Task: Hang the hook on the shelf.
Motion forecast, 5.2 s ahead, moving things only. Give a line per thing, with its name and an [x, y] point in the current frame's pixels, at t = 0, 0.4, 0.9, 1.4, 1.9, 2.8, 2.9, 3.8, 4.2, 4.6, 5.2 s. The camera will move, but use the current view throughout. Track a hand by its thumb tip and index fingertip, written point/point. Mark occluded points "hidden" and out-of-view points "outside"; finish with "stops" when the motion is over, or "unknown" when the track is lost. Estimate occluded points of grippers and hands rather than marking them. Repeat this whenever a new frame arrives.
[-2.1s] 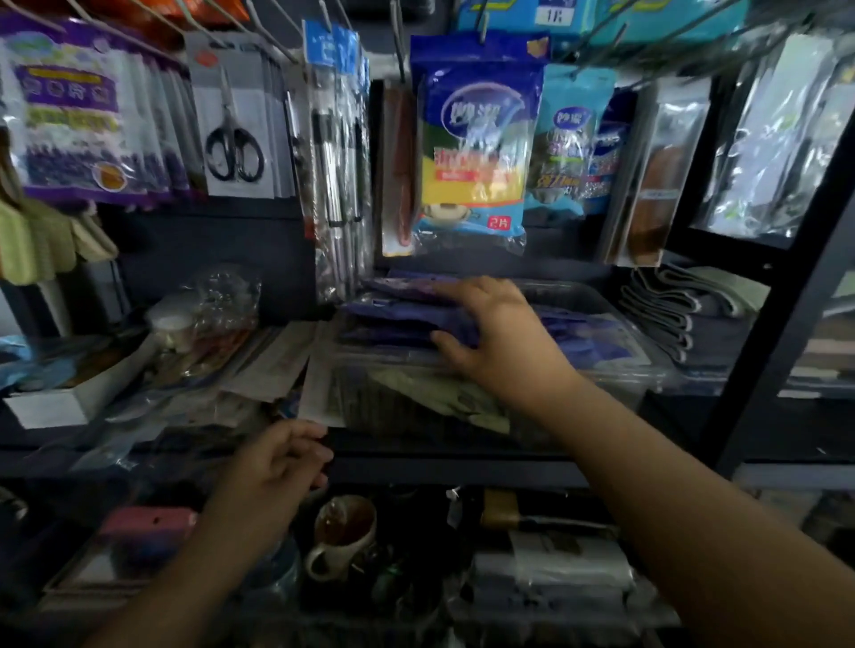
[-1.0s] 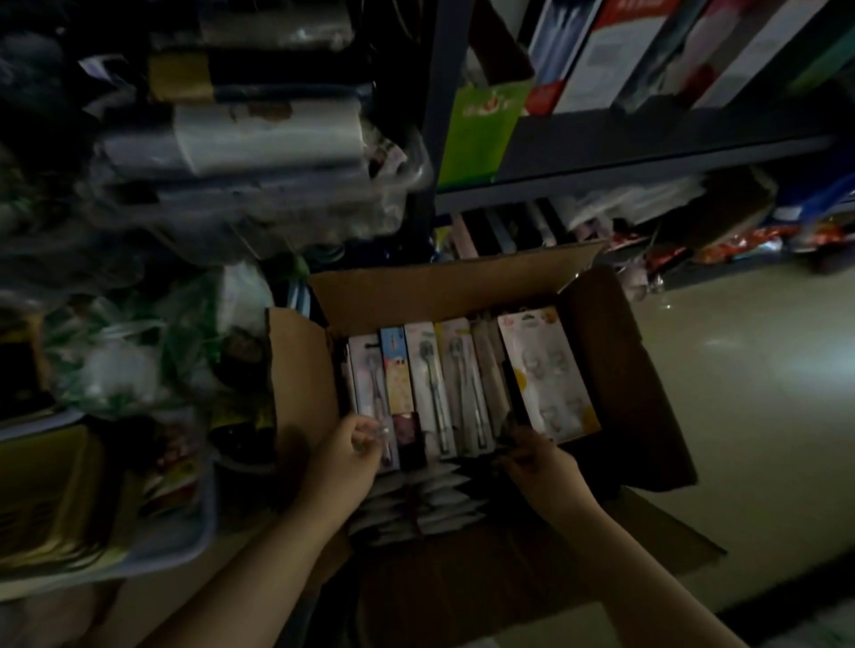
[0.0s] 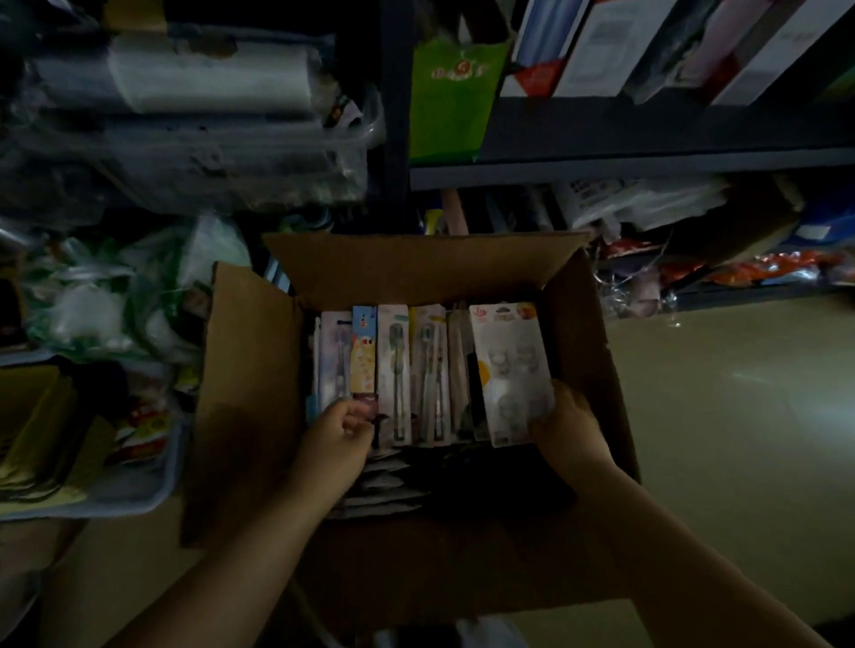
white and yellow pack of adhesive hooks: [513, 373] [510, 371] [512, 375] [447, 401] [391, 410] [401, 308] [399, 278] outside outside outside hidden
white and yellow pack of adhesive hooks: hidden hidden hidden [515, 356] [506, 372] [510, 321] [501, 306] outside outside hidden hidden
left hand: [372, 416]/[377, 410] [453, 419]/[453, 406] [473, 405]/[474, 401] [425, 393]/[437, 392] [364, 392]/[374, 391] [364, 254]/[374, 252] [379, 224]/[393, 210] outside unknown
right hand: [527, 412]/[549, 379] [501, 401]/[540, 383] [517, 395]/[535, 387] [466, 419]/[461, 409] [512, 402]/[525, 388] [534, 360]/[541, 347] [523, 343]/[538, 330] outside outside unknown

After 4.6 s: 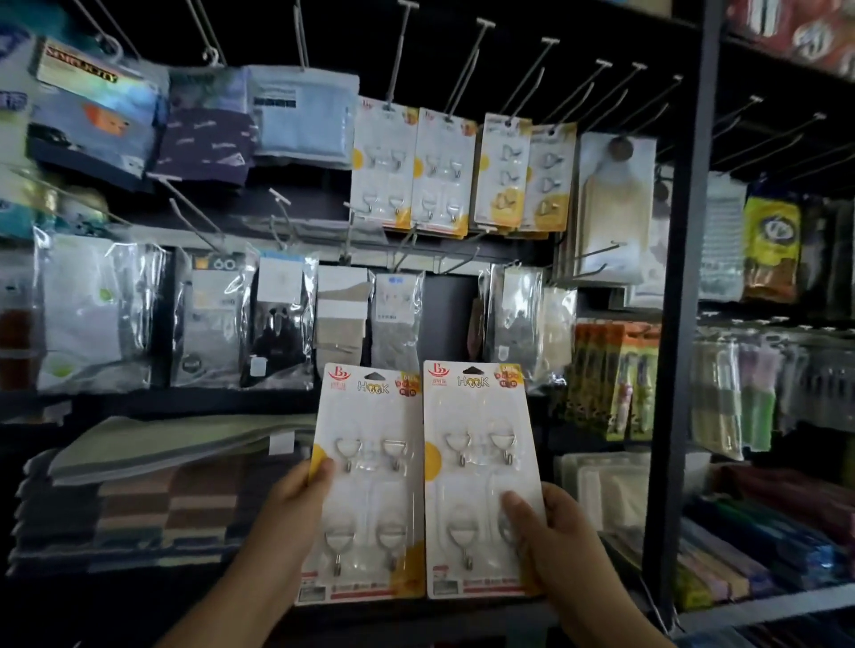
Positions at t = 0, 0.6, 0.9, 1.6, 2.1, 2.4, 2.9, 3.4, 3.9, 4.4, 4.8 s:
white and yellow pack of adhesive hooks: [366, 484] [357, 405] [349, 386] [335, 305] [321, 269] [293, 202] [261, 195] [233, 157] [248, 164] [235, 181] [221, 184]
white and yellow pack of adhesive hooks: [482, 478] [469, 383] [466, 371] [483, 304] [474, 264] [452, 205] [416, 179] [398, 105] [395, 133] [390, 158] [388, 161]
left hand: [334, 455]/[338, 447] [343, 370]/[342, 365] [341, 356]/[337, 349] [341, 281]/[354, 286] [339, 233]/[346, 233] [308, 161]/[317, 167] [260, 149]/[269, 160] [222, 105]/[232, 122] [241, 116]/[249, 132] [224, 130]/[236, 148] [221, 127]/[221, 155]
right hand: [503, 490]/[503, 494] [484, 395]/[485, 394] [484, 383]/[482, 383] [506, 317]/[500, 315] [496, 274]/[489, 272] [474, 217]/[467, 215] [437, 187]/[430, 193] [418, 113]/[416, 120] [409, 141]/[422, 150] [404, 170]/[412, 187] [401, 186]/[401, 192]

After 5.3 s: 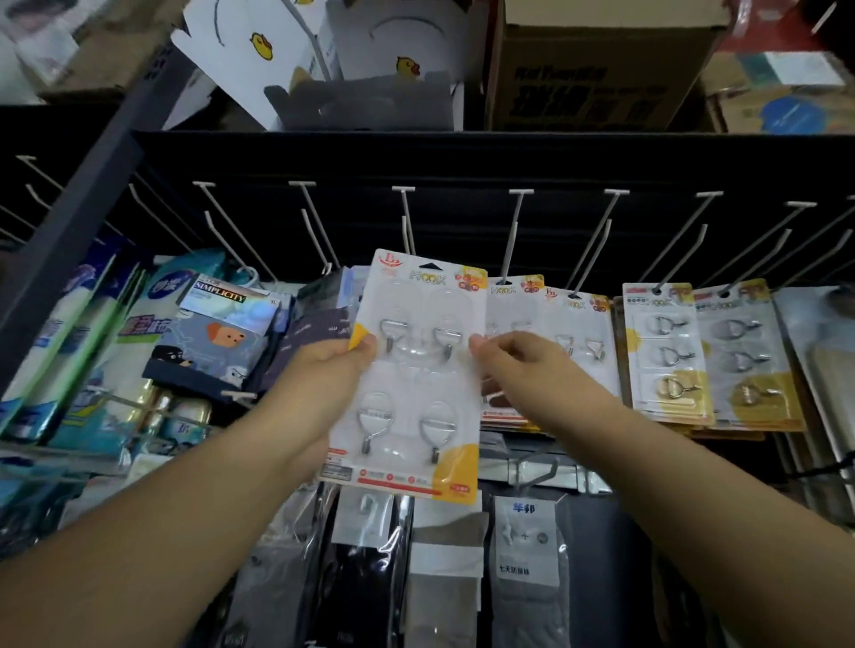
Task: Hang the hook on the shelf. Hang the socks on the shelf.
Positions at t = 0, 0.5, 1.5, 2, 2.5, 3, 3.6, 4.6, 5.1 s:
white and yellow pack of adhesive hooks: [410, 374] [512, 293] [503, 342] [495, 345] [495, 345] hidden hidden hidden hidden
left hand: [380, 333]/[392, 353] [383, 358]/[391, 373] [328, 402]/[337, 408] [328, 427]/[340, 432] outside unknown
right hand: [473, 328]/[471, 351] [555, 274]/[543, 300] [539, 348]/[547, 347] [560, 320]/[571, 310] outside unknown

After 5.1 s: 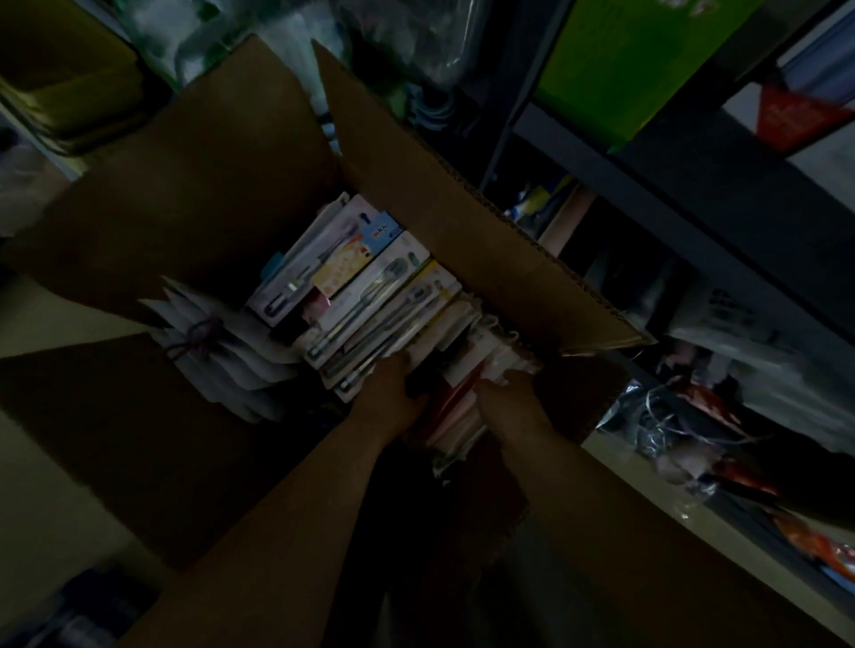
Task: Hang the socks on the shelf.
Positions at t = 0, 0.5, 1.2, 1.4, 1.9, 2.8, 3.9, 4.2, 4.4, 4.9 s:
bunch of bagged socks with cream pair in front: [457, 387] [442, 376] [431, 360] [430, 358] [433, 368] [445, 354] [388, 384] [224, 386] [178, 467] [175, 418]
left hand: [436, 391]/[403, 348] [437, 419]/[404, 345] [419, 378]/[395, 339] [415, 383]/[394, 342] [410, 383]/[389, 345] [425, 409]/[404, 358] [393, 406]/[395, 353] [219, 446]/[282, 347] outside/[229, 422] [198, 487]/[234, 401]
right hand: [476, 378]/[484, 371] [470, 360]/[485, 371] [426, 378]/[454, 356] [431, 367]/[454, 351] [463, 352]/[507, 346] [408, 349]/[484, 356] [375, 375]/[398, 296] [226, 429]/[308, 292] [220, 470]/[274, 352] [296, 360]/[302, 348]

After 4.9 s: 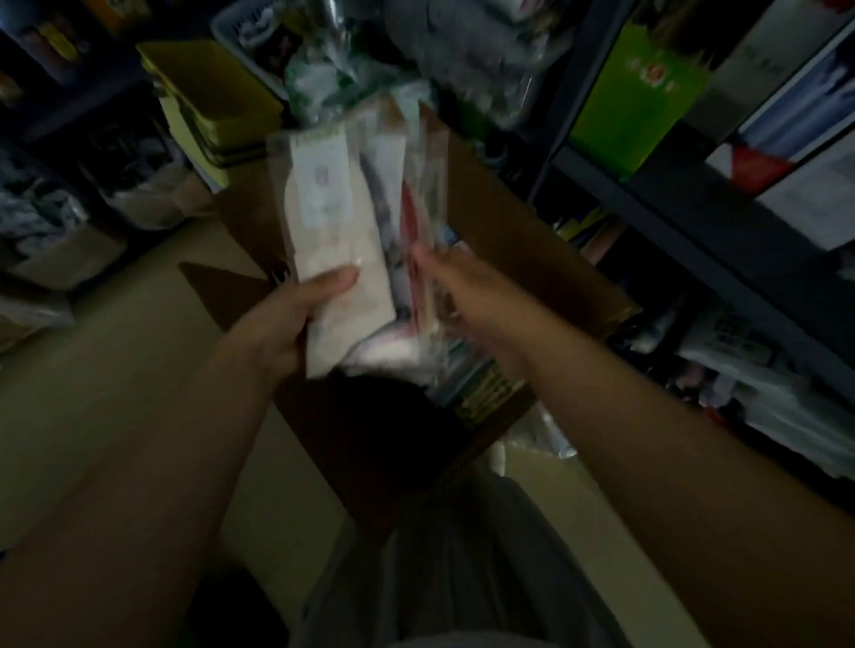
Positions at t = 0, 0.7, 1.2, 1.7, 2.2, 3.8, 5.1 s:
bunch of bagged socks with cream pair in front: [358, 247] [447, 223] outside hidden hidden hidden hidden
left hand: [371, 272]/[375, 261] [429, 220]/[445, 218] [674, 16]/outside unknown
right hand: [415, 241]/[407, 255] [495, 206]/[467, 200] outside unknown

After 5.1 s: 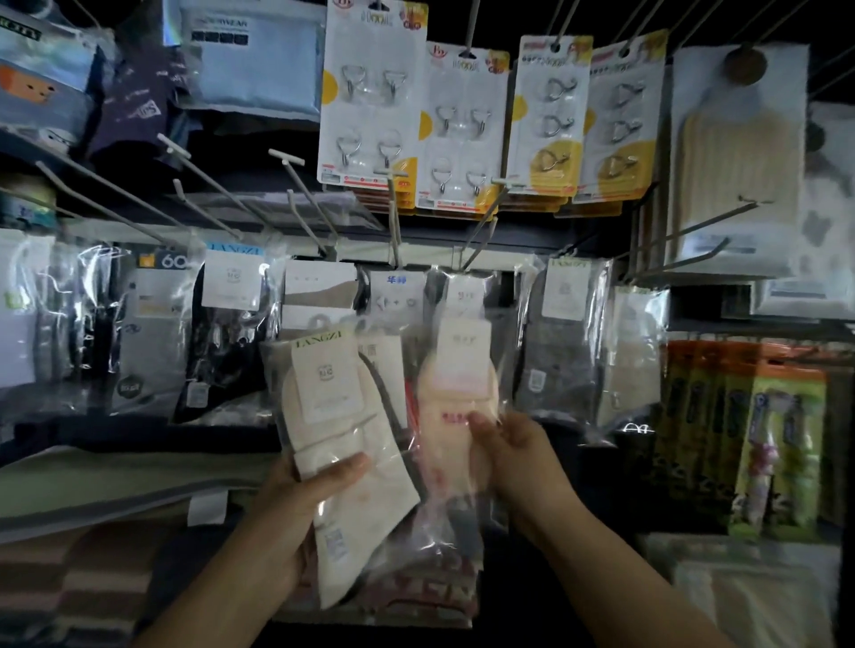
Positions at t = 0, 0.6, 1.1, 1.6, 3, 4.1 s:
bunch of bagged socks with cream pair in front: [350, 461] [332, 462] [342, 470] [382, 461] [348, 441] [375, 454]
bagged beige socks: [458, 421] [477, 354] [468, 354] [465, 347] hidden hidden
bagged pink socks: hidden hidden hidden hidden [475, 355] [465, 315]
left hand: [395, 490]/[378, 442] [348, 521]/[359, 438] [367, 489]/[362, 438] [385, 470]/[393, 438] [385, 454]/[364, 406] [398, 465]/[399, 434]
right hand: [469, 414]/[459, 427] [490, 349]/[479, 356] [478, 355]/[474, 365] [442, 433]/[419, 452] [490, 354]/[480, 357] [512, 378]/[501, 387]

